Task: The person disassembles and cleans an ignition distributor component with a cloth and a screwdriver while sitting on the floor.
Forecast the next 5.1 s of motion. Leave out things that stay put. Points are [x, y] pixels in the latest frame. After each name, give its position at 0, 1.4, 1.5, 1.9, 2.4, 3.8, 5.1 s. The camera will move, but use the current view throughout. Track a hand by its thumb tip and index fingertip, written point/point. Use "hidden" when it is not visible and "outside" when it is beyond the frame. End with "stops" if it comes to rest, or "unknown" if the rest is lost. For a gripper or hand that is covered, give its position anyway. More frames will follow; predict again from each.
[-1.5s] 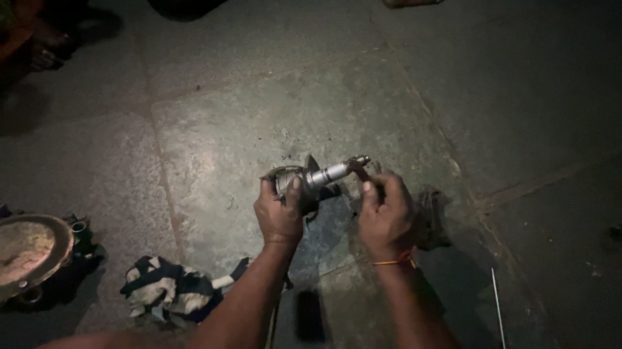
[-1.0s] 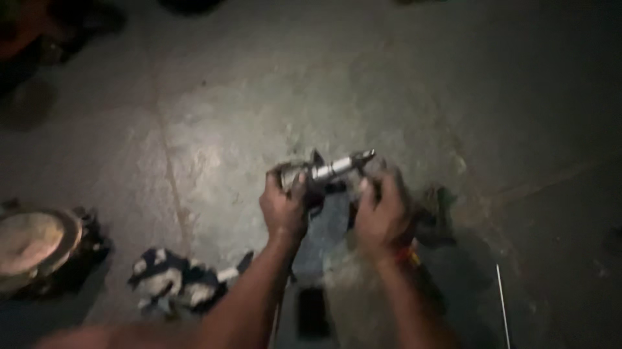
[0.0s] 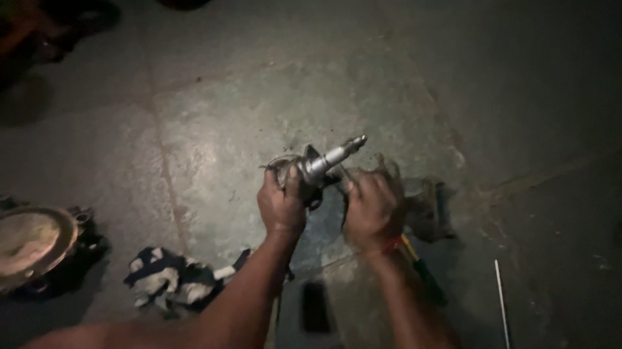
metal ignition distributor: [314, 168] [333, 183] [332, 182] [334, 181] [332, 182] [332, 180] [326, 179]
dark flat hacksaw blade: [347, 175] [373, 191] [362, 194] [363, 192] [377, 184] [375, 179] [388, 188]
left hand: [295, 167]/[287, 164] [332, 194]/[301, 165] [331, 193]/[301, 166] [330, 193]/[302, 164] [329, 193]/[303, 165] [328, 188]/[309, 170] [307, 173]/[304, 167]
right hand: [359, 183]/[360, 175] [377, 204]/[378, 184] [374, 205]/[375, 186] [371, 204]/[376, 189] [378, 194]/[381, 182] [376, 193]/[382, 174] [384, 189]/[387, 176]

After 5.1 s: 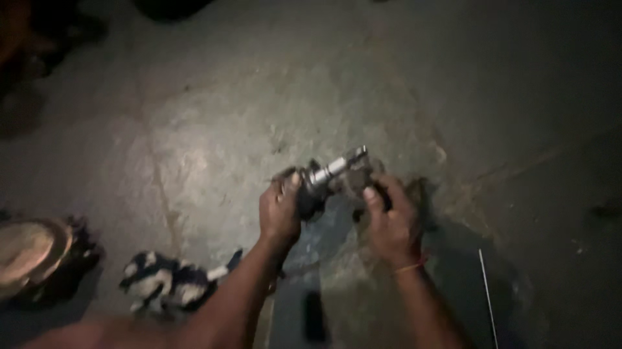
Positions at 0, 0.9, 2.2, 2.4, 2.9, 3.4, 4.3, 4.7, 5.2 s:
dark flat hacksaw blade: [374, 187] [343, 196] [351, 179] [353, 173] [353, 172] [406, 167] [389, 162] [387, 160] [382, 177]
left hand: [297, 177]/[295, 171] [301, 178]/[299, 174] [301, 179]/[299, 172] [302, 178]/[298, 173] [301, 180]/[298, 174] [302, 181]/[299, 174] [317, 193]/[295, 158] [327, 198]/[299, 176] [324, 187]/[293, 170]
right hand: [370, 189]/[373, 176] [354, 203]/[350, 186] [358, 190]/[359, 174] [359, 192]/[361, 175] [358, 188]/[360, 174] [376, 167]/[371, 173] [356, 174]/[355, 175] [355, 176]/[351, 177] [386, 189]/[384, 183]

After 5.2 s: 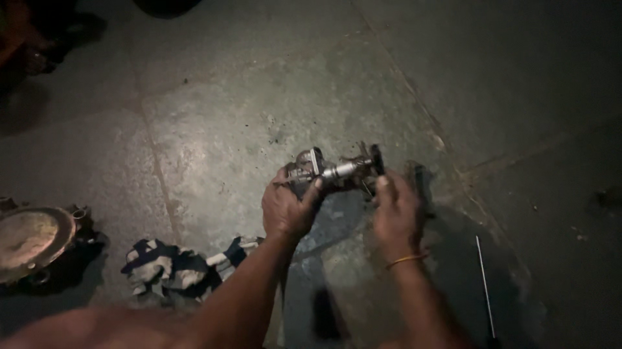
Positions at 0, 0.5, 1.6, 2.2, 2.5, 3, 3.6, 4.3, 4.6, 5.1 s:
dark flat hacksaw blade: [379, 169] [356, 180] [363, 182] [364, 181] [364, 181] [360, 185] [365, 178] [381, 174] [383, 162] [379, 160]
left hand: [321, 180]/[291, 164] [319, 179]/[293, 167] [325, 182]/[293, 168] [329, 186]/[295, 171] [327, 185]/[294, 167] [321, 180]/[295, 165] [318, 177]/[293, 164] [330, 195]/[301, 165] [317, 204]/[294, 154] [303, 184]/[267, 149]
right hand: [383, 180]/[381, 175] [356, 189]/[362, 176] [370, 188]/[367, 181] [364, 188]/[363, 181] [364, 190]/[364, 182] [360, 193]/[365, 178] [363, 186]/[365, 174] [354, 174]/[352, 184] [356, 166]/[354, 172] [351, 171]/[351, 171]

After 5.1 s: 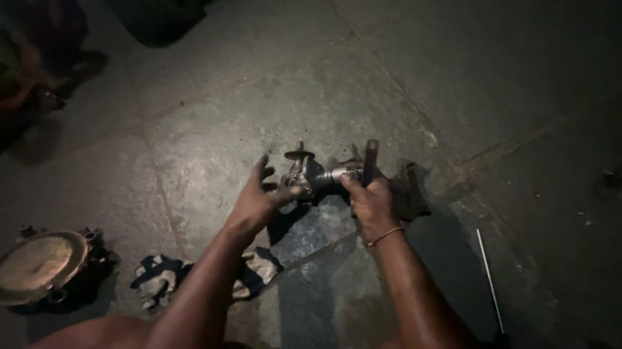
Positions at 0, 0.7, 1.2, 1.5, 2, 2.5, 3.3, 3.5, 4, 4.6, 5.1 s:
metal ignition distributor: [317, 178] [309, 185] [308, 182] [309, 182] [309, 178] [318, 177] [328, 183] [326, 182] [311, 190] [300, 175] [314, 176]
dark flat hacksaw blade: [370, 165] [385, 163] [352, 195] [348, 190] [367, 173] [360, 186] [361, 192] [369, 183] [380, 185] [377, 180] [388, 180]
left hand: [296, 193]/[261, 161] [315, 187]/[275, 160] [312, 182]/[275, 162] [314, 185]/[278, 164] [322, 186]/[275, 163] [325, 188]/[281, 155] [333, 198]/[302, 162] [330, 194]/[298, 167] [305, 178]/[289, 164] [293, 159]/[282, 150] [312, 184]/[299, 147]
right hand: [343, 178]/[344, 178] [375, 169]/[357, 168] [355, 206]/[358, 197] [348, 200]/[355, 187] [364, 186]/[365, 176] [366, 194]/[365, 186] [361, 200]/[358, 199] [370, 189]/[363, 191] [368, 191]/[368, 179] [364, 183]/[372, 172] [364, 187]/[376, 176]

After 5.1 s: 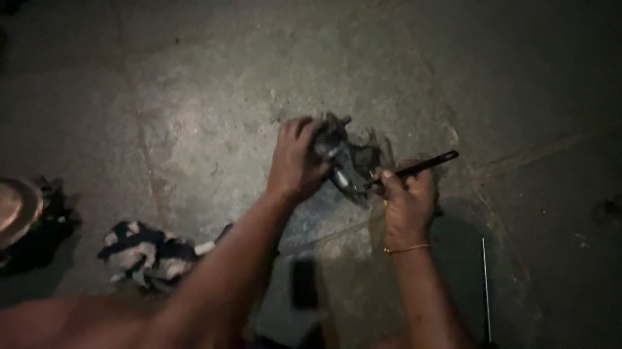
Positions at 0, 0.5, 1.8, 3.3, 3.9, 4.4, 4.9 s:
metal ignition distributor: [332, 153] [322, 139] [319, 140] [321, 142] [318, 134] [318, 137] [310, 127]
dark flat hacksaw blade: [413, 169] [383, 179] [344, 215] [329, 228] [351, 208] [372, 193] [376, 175]
left hand: [328, 161]/[322, 118] [329, 148]/[298, 90] [324, 157]/[300, 133] [325, 162]/[299, 137] [324, 159]/[309, 137] [316, 145]/[299, 137] [309, 173]/[294, 163]
right hand: [386, 172]/[400, 163] [359, 190]/[367, 177] [333, 202]/[333, 194] [327, 202]/[324, 196] [333, 201]/[339, 200] [338, 197]/[345, 197] [353, 177]/[353, 173]

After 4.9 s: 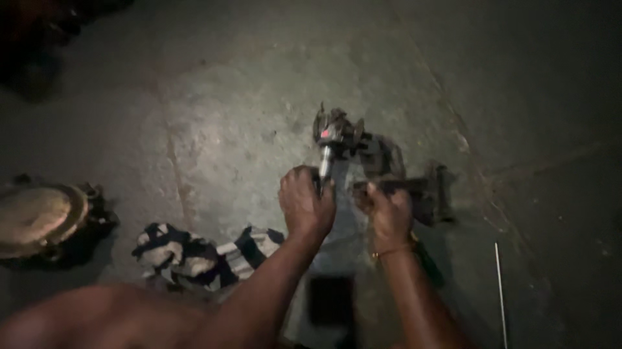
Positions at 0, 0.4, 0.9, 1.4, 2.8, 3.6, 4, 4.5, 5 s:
dark flat hacksaw blade: [396, 186] [392, 174] [372, 158] [362, 157] [366, 159] [363, 149] [390, 157] [404, 160] [382, 152]
left hand: [331, 184]/[316, 175] [327, 182]/[332, 175] [326, 180]/[337, 170] [328, 181]/[336, 172] [327, 179]/[336, 172] [335, 184]/[337, 171] [336, 180]/[339, 172] [333, 173]/[343, 181] [327, 168]/[344, 175]
right hand: [373, 188]/[373, 184] [366, 179]/[372, 171] [353, 171]/[358, 165] [349, 171]/[356, 170] [347, 169]/[353, 172] [350, 167]/[352, 163] [374, 165]/[384, 156] [379, 171]/[383, 166] [357, 168]/[362, 167]

